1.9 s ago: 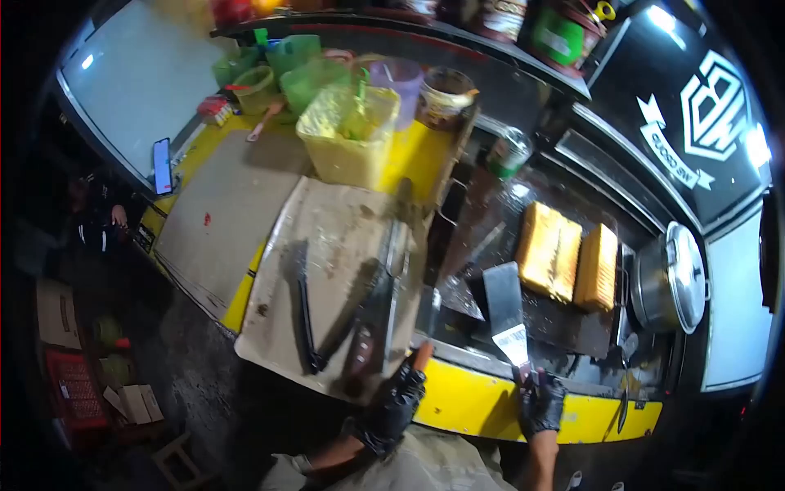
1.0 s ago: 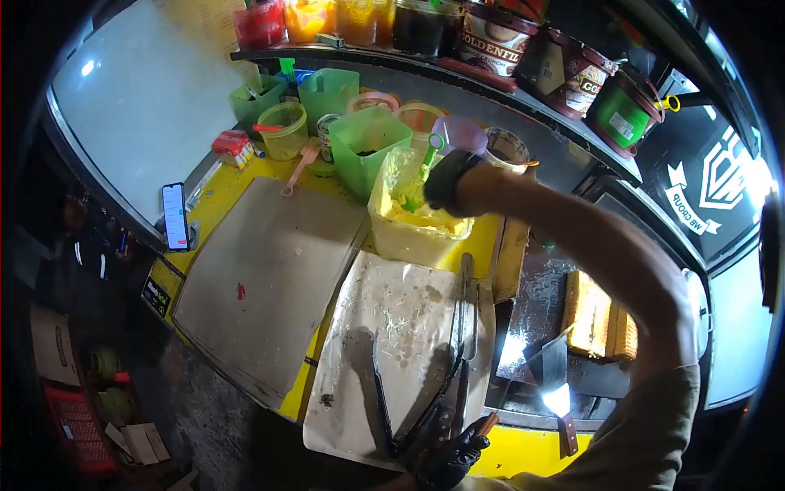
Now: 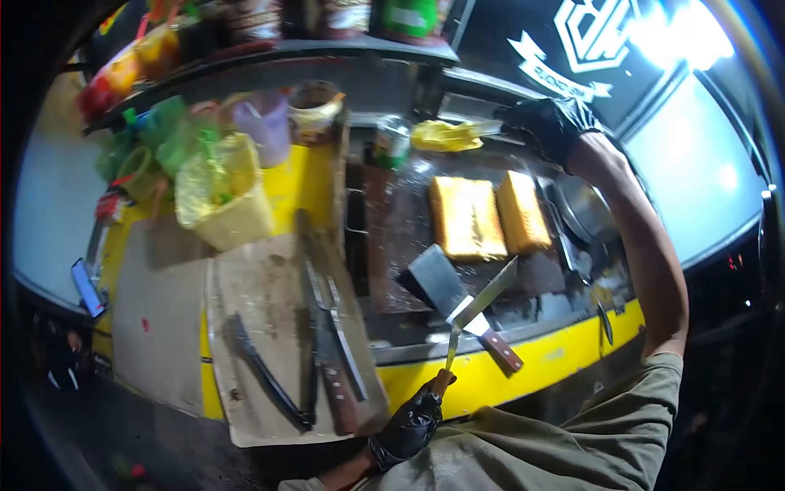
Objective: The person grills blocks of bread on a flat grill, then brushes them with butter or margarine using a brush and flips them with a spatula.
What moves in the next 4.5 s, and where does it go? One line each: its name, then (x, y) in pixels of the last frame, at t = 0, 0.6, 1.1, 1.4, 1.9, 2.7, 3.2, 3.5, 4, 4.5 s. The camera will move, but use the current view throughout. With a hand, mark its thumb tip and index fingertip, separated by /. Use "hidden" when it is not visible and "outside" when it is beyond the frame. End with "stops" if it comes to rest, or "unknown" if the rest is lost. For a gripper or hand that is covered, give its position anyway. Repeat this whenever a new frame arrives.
metal spatula with orange handle: (459, 322) (546, 261) (540, 258) (540, 259) (537, 258) (492, 252) (541, 220) (540, 218) (519, 243) (531, 246)
butter-coated brush: (460, 134) (525, 184) (527, 187) (525, 184) (522, 221) (583, 212) (558, 246) (561, 252) (590, 178) (532, 159)
left hand: (437, 396)/(444, 373) (552, 325)/(546, 310) (552, 316)/(545, 299) (551, 320)/(544, 303) (547, 324)/(541, 308) (490, 334)/(488, 317) (523, 266)/(519, 251) (518, 267)/(521, 250) (501, 312)/(497, 299) (516, 306)/(512, 291)
right hand: (512, 127)/(500, 123) (553, 169)/(543, 166) (536, 164)/(526, 166) (531, 163)/(524, 161) (531, 176)/(525, 180) (618, 207)/(609, 196) (591, 237)/(578, 233) (599, 244)/(585, 238) (635, 206)/(627, 189) (561, 153)/(555, 150)

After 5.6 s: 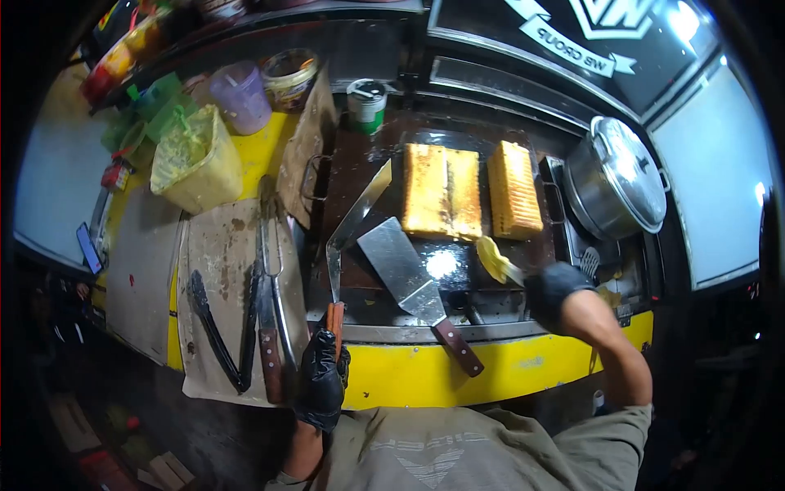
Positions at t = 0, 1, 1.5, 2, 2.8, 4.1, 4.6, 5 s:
metal spatula with orange handle: (337, 239) (317, 254) (359, 203) (332, 221) (420, 219) (338, 262) (286, 312) (313, 247)
butter-coated brush: (500, 264) (422, 169) (461, 136) (481, 132) (489, 249) (316, 118) hidden hidden
left hand: (324, 334)/(337, 316) (305, 358)/(316, 336) (344, 280)/(355, 270) (317, 310)/(338, 299) (367, 291)/(390, 261) (320, 345)/(336, 321) (272, 382)/(291, 364) (263, 346)/(284, 332)
right hand: (532, 300)/(527, 292) (451, 144)/(432, 146) (494, 123)/(486, 118) (527, 126)/(520, 120) (546, 255)/(529, 244) (472, 165)/(441, 115) (177, 182)/(169, 146) (464, 362)/(480, 339)

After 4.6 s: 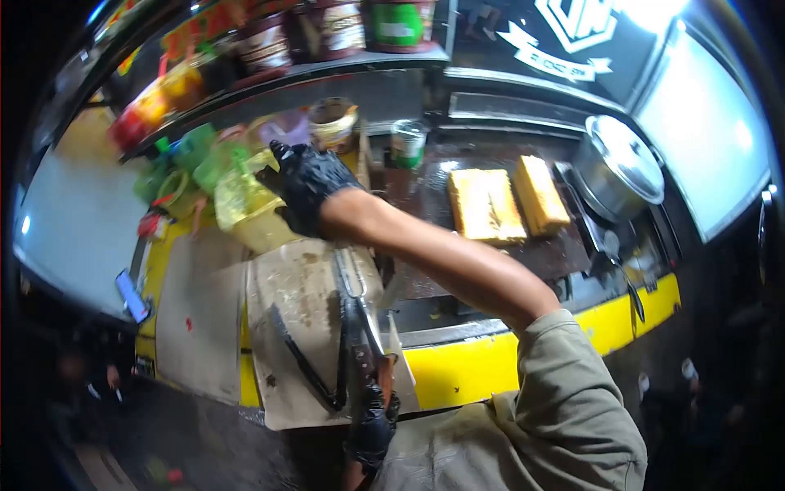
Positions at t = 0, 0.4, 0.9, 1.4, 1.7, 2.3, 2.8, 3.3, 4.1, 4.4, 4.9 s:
metal spatula with dark brown handle: (480, 291) (480, 291) (538, 301) (491, 258) (497, 246) (505, 256) (511, 236) (464, 253) (548, 285) (500, 263) (487, 258)
metal spatula with orange handle: (383, 322) (407, 257) (475, 221) (487, 223) (486, 223) (488, 225) (483, 212) (446, 268) (426, 239) (446, 225) (430, 227)
split toasted bread block: (486, 205) (486, 205) (486, 205) (489, 207) (492, 202) (500, 208) (498, 194) (450, 214) (477, 206) (477, 206) (484, 204)
left hand: (378, 387)/(389, 371) (378, 348)/(388, 337) (455, 282)/(445, 258) (472, 275)/(459, 255) (473, 277)/(463, 259) (464, 279)/(466, 249) (481, 279)/(467, 258) (434, 302)/(452, 321) (429, 311)/(432, 305) (449, 281)/(438, 267) (440, 291)/(434, 283)
right hand: (284, 206)/(270, 175) (534, 339)/(542, 317) (590, 352)/(591, 328) (521, 288)/(513, 290) (526, 263)/(524, 268) (530, 278)/(529, 280) (533, 268)/(525, 267) (503, 317)/(505, 279) (601, 313)/(589, 318) (544, 285)/(533, 294) (530, 284)/(524, 292)

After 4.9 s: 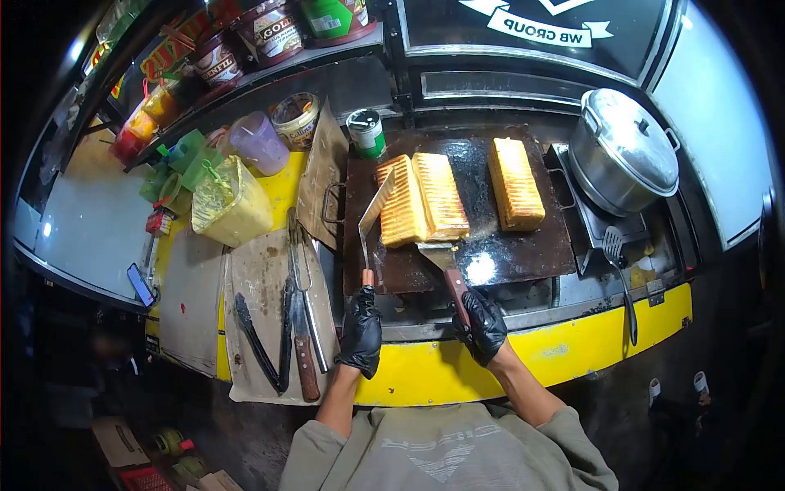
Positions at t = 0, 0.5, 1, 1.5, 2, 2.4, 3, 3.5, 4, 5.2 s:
metal spatula with dark brown handle: (439, 255) (451, 258) (507, 281) (481, 233) (479, 235) (482, 227) (521, 283) (563, 271) (578, 251) (558, 262)
metal spatula with orange handle: (365, 225) (408, 217) (406, 222) (421, 226) (420, 231) (426, 235) (390, 246) (509, 208) (453, 237) (410, 266)
split toasted bread block: (422, 199) (455, 192) (457, 194) (450, 193) (443, 195) (448, 194) (438, 198) stops
ridged toasted bread block: (516, 184) (516, 184) (516, 184) (516, 184) (516, 184) (516, 184) (516, 184) (517, 186) (499, 197) (493, 187)
left hand: (369, 291)/(373, 281) (398, 275)/(416, 288) (397, 282)/(412, 294) (434, 281)/(433, 266) (437, 285)/(446, 281) (432, 288)/(438, 296) (398, 318)/(406, 321) (489, 270)/(494, 247) (455, 311)/(452, 298) (431, 355)/(439, 338)
right hand: (466, 293)/(461, 301) (487, 316)/(465, 306) (522, 377)/(520, 342) (503, 266)/(493, 253) (503, 266)/(490, 248) (509, 257)/(495, 242) (566, 342)/(556, 318) (596, 314)/(591, 297) (606, 303)/(601, 279) (571, 321)/(578, 304)

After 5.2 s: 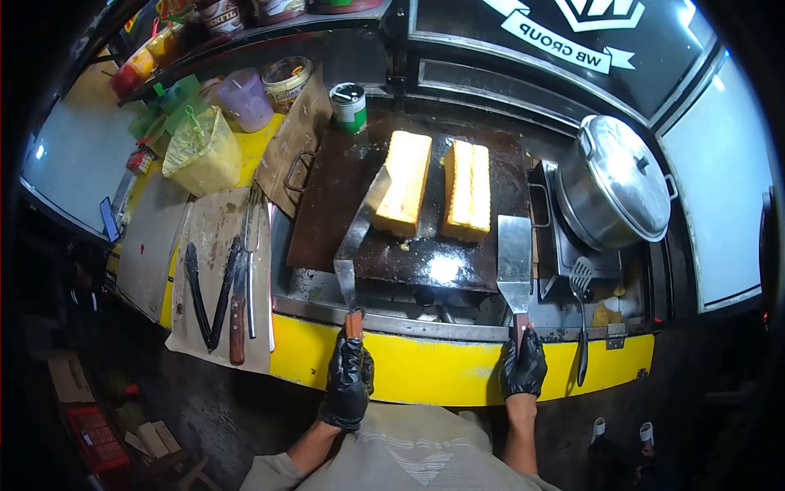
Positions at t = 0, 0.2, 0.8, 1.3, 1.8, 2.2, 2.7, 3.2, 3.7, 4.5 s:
metal spatula with orange handle: (350, 248) (319, 239) (265, 249) (261, 237) (263, 226) (327, 252) (275, 224) (360, 201) (368, 208) (439, 209)
butter-coated brush: hidden hidden hidden hidden (193, 150) (169, 138) (401, 153) (411, 223) (467, 229) (489, 244)
left hand: (352, 345)/(365, 330) (323, 332)/(336, 344) (256, 333)/(267, 307) (230, 310)/(246, 299) (231, 290)/(247, 279) (115, 319)/(118, 311) (248, 304)/(268, 310) (322, 275)/(333, 257) (328, 286)/(343, 256) (394, 278)/(408, 255)
right hand: (515, 344)/(527, 329) (511, 348)/(523, 331) (180, 146)/(183, 128) (205, 143)/(210, 136) (201, 139)/(210, 138) (188, 118)/(197, 121) (442, 188)/(449, 178) (459, 233)/(439, 216) (539, 226)/(509, 213) (537, 246)/(520, 232)

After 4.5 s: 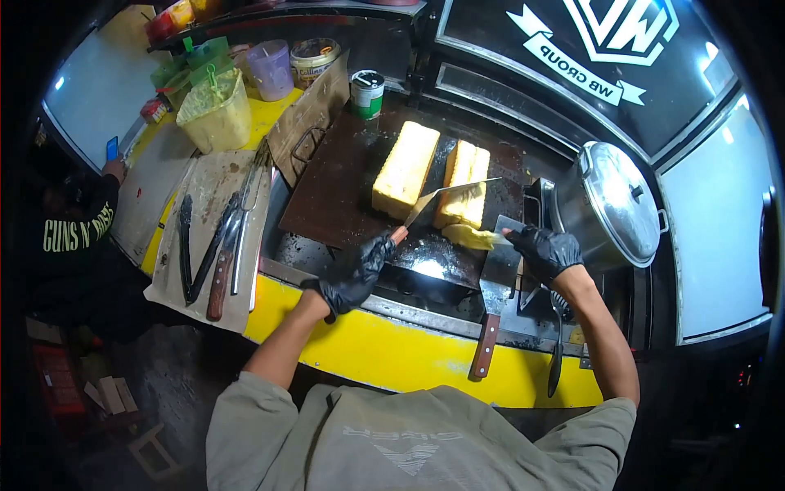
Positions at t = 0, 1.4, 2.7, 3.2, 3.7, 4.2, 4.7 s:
metal spatula with orange handle: (437, 193) (352, 266) (316, 244) (322, 230) (359, 175) (459, 202) (500, 222)
butter-coated brush: (478, 237) (450, 101) hidden hidden hidden hidden hidden
left hand: (382, 250)/(400, 232) (324, 340)/(338, 331) (272, 329)/(282, 296) (258, 288)/(274, 303) (320, 275)/(337, 295) (426, 313)/(435, 339) (468, 312)/(494, 325)
right hand: (525, 246)/(510, 230) (502, 88)/(503, 81) (246, 56)/(254, 48) (370, 200)/(396, 168) (504, 417)/(507, 414) (564, 440)/(564, 437) (674, 290)/(682, 275)

